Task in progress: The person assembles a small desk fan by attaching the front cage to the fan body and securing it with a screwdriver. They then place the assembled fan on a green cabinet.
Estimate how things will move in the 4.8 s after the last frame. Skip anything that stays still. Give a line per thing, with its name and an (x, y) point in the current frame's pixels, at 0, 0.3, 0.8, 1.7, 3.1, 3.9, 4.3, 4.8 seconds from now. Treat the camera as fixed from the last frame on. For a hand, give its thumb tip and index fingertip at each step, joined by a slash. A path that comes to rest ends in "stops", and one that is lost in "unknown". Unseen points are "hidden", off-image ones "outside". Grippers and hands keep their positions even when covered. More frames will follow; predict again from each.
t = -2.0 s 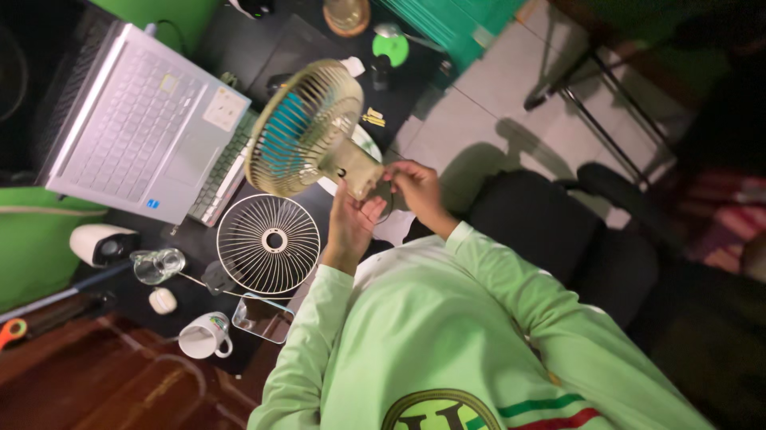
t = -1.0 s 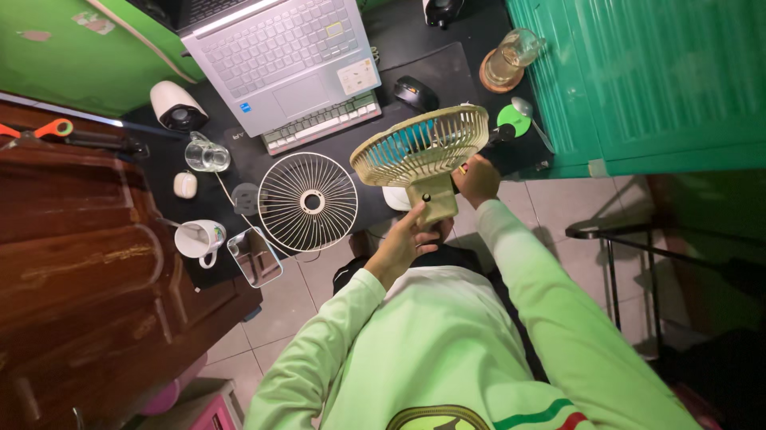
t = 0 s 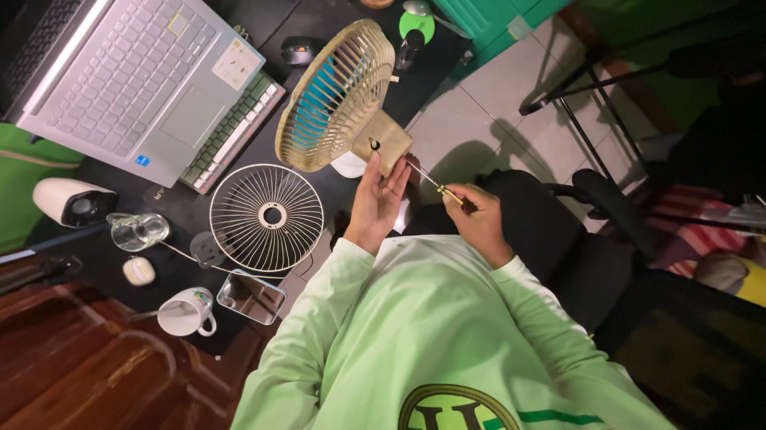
yellow and black screwdriver: (446, 192) (443, 194) (443, 193) (445, 189) (443, 190) (428, 193) stops
left hand: (374, 158)/(386, 154) (370, 159)/(382, 154) (367, 161)/(381, 156) (370, 158)/(386, 156) (364, 160)/(383, 158) (400, 171)/(407, 170) (406, 175)/(412, 179) (407, 175)/(413, 182)
right hand: (446, 196)/(445, 188) (442, 198)/(442, 188) (442, 197)/(444, 187) (444, 193)/(445, 187) (430, 184)/(435, 188) (420, 197)/(427, 195) (422, 189)/(413, 194) (421, 198)/(425, 197)

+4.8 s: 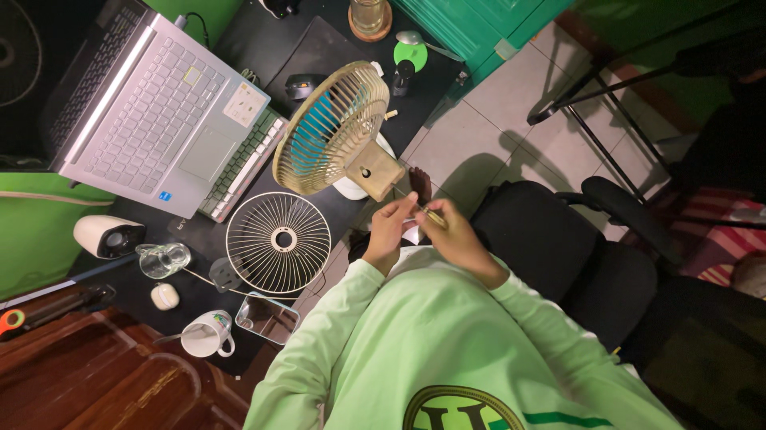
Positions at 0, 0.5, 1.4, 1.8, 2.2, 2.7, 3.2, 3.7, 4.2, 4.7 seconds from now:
yellow and black screwdriver: (431, 215) (429, 215) (425, 211) (425, 210) (429, 212) (431, 211) (421, 206) (430, 198) (417, 186) (412, 183)
left hand: (411, 197)/(416, 203) (409, 197)/(415, 201) (411, 198)/(417, 199) (411, 198)/(417, 198) (411, 195)/(414, 199) (410, 193)/(415, 193) (368, 177)/(383, 172) (376, 174)/(382, 173) (383, 175)/(385, 175) (385, 175)/(388, 177)
right hand: (424, 218)/(428, 217) (419, 215)/(422, 220) (430, 205)/(424, 221) (430, 208)/(426, 225) (428, 217)/(429, 227) (424, 219)/(431, 207) (422, 209)/(411, 214) (421, 200)/(420, 192) (423, 196)/(425, 191) (416, 191)/(417, 189)

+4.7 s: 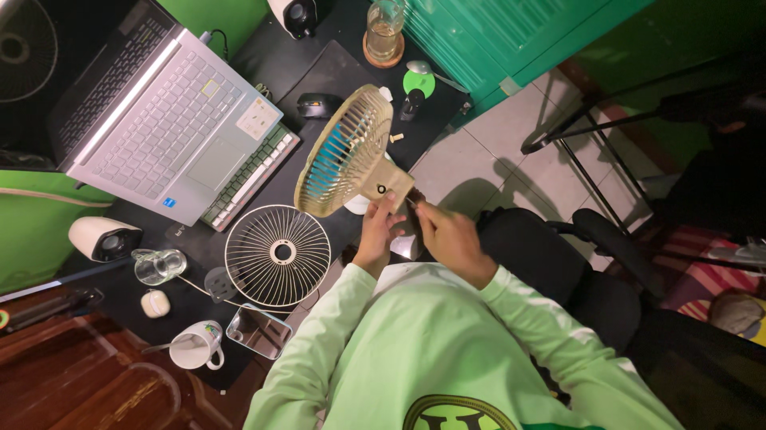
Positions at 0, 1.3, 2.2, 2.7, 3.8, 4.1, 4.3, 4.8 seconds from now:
beige desk fan with blue blades: (356, 160) (355, 156) (389, 148) (390, 156) (383, 160) (382, 162) (380, 164) (377, 166)
yellow and black screwdriver: (415, 205) (414, 199) (453, 126) (450, 124) (446, 138) stops
small beige plastic knob: (396, 137) (396, 137) (396, 137) (396, 137) (442, 150) (411, 185) (395, 193) (381, 199)
left hand: (389, 197)/(391, 199) (387, 195)/(391, 197) (403, 188)/(405, 182) (410, 189)/(405, 184) (407, 197)/(408, 187) stops
right hand: (418, 213)/(420, 211) (417, 204)/(408, 211) (460, 137)/(452, 125) (457, 138)/(444, 131) (447, 146)/(443, 134) (422, 185)/(416, 168) (410, 191)/(402, 175) (399, 195)/(388, 182)

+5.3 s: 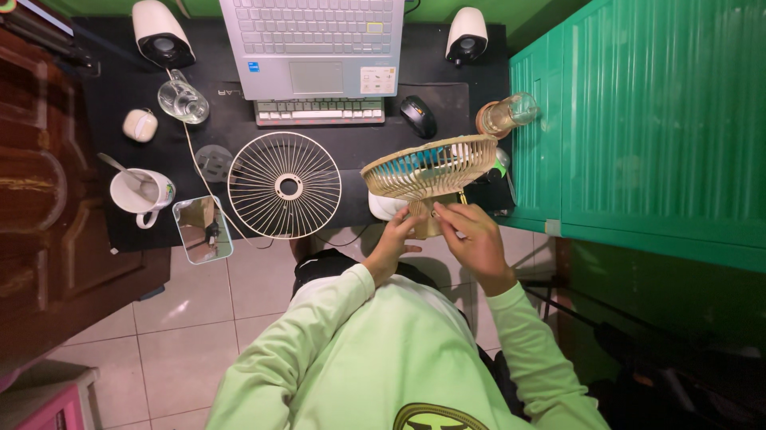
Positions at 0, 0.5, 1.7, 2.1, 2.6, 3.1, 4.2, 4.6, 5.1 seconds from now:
beige desk fan with blue blades: (427, 179) (428, 180) (429, 181) (430, 178) (429, 176) (432, 182) (455, 172) (445, 177) (433, 177)
left hand: (419, 218)/(418, 205) (435, 211)/(427, 203) (418, 209)/(423, 206) (423, 208)/(422, 202) (426, 216)/(419, 201) (429, 228)/(407, 200) (426, 205)/(418, 140) (408, 206)/(392, 145) (284, 224)/(260, 231)
right hand: (440, 222)/(437, 205) (440, 217)/(441, 203) (431, 221)/(437, 207) (433, 218)/(439, 204) (434, 217)/(441, 204) (441, 220)/(449, 210) (425, 232)/(470, 203) (424, 237)/(464, 203) (423, 228)/(468, 202)

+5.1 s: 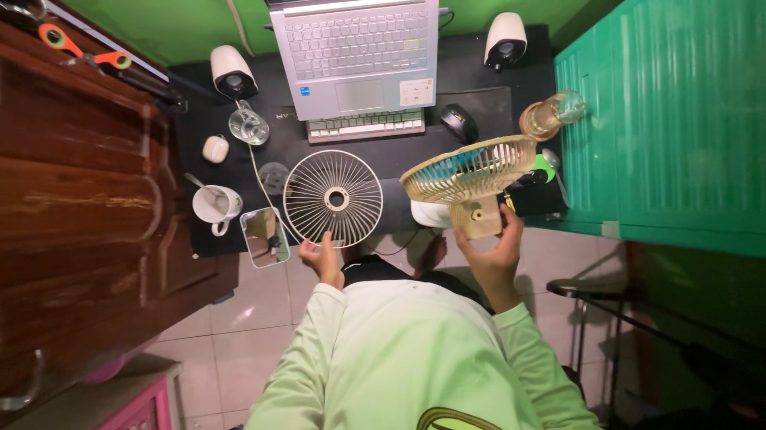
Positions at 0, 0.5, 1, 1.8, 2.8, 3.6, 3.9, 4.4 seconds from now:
beige desk fan with blue blades: (468, 183) (465, 189) (460, 187) (443, 194) (410, 178) (364, 185) (354, 190) (384, 191)
round white wire front cage: (333, 199) (332, 200) (330, 200) (334, 196) (339, 190) (308, 186) (267, 193) (288, 193)
left hand: (327, 230)/(305, 237) (313, 232)/(296, 240) (318, 216)/(301, 214) (302, 225)/(282, 229) (316, 223)/(310, 213) (304, 236)/(294, 223) (282, 257)/(270, 258) (305, 262)/(293, 261)
right hand: (458, 233)/(503, 206) (458, 238)/(499, 210) (477, 206)/(524, 171) (440, 178)/(460, 182) (452, 189)/(471, 146) (430, 188)/(420, 159) (427, 174)/(416, 146) (446, 172)/(440, 150)

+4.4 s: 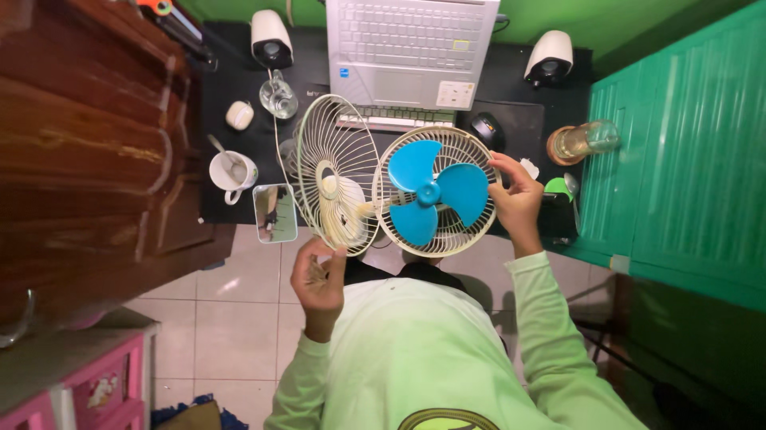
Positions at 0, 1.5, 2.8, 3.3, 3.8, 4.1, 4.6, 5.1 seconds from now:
beige desk fan with blue blades: (430, 193) (446, 194) (468, 204) (466, 202) (457, 196) stops
round white wire front cage: (335, 179) (414, 163) (503, 225) (462, 210) (455, 201) (456, 196) stops
left hand: (343, 252)/(332, 249) (402, 218)/(390, 203) (364, 237)/(402, 215) (430, 235)/(396, 193) (424, 216)/(398, 187) (423, 210)/(397, 182) stops
right hand: (492, 185)/(490, 162) (505, 189)/(510, 170) (587, 206)/(577, 214) (531, 204)/(523, 195) (499, 201)/(513, 191) stops

